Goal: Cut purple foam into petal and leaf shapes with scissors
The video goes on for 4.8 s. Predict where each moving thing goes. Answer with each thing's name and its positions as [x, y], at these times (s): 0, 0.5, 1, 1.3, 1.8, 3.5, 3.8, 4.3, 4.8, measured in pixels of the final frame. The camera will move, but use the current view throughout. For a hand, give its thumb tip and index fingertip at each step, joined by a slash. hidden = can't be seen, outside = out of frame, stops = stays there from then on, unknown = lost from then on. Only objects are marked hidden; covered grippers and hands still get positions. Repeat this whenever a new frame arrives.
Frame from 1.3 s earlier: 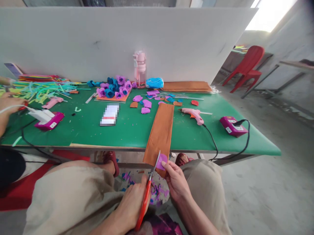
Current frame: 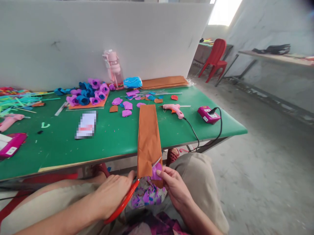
red-handled scissors: [133, 185] [134, 185] [133, 186] [131, 186] [132, 182] hidden [96, 115] [109, 122] [104, 115]
purple petal with brown backing piece: [157, 172] [159, 172] [158, 172] [159, 174] [161, 174] [151, 118] [116, 124] [119, 128] [121, 118]
long brown paper strip: [149, 140] [149, 140] [149, 141] [149, 141] [149, 142] [139, 133] stops
left hand: [123, 196]/[132, 183] [123, 194]/[133, 181] [123, 194]/[133, 183] [120, 186]/[129, 182] [120, 186]/[133, 174] unknown
right hand: [157, 170]/[156, 175] [158, 170]/[157, 174] [158, 170]/[157, 175] [159, 172]/[159, 178] [160, 172]/[160, 178] [151, 116]/[152, 125] [113, 122]/[117, 126] [118, 129]/[118, 133] [120, 116]/[120, 114]

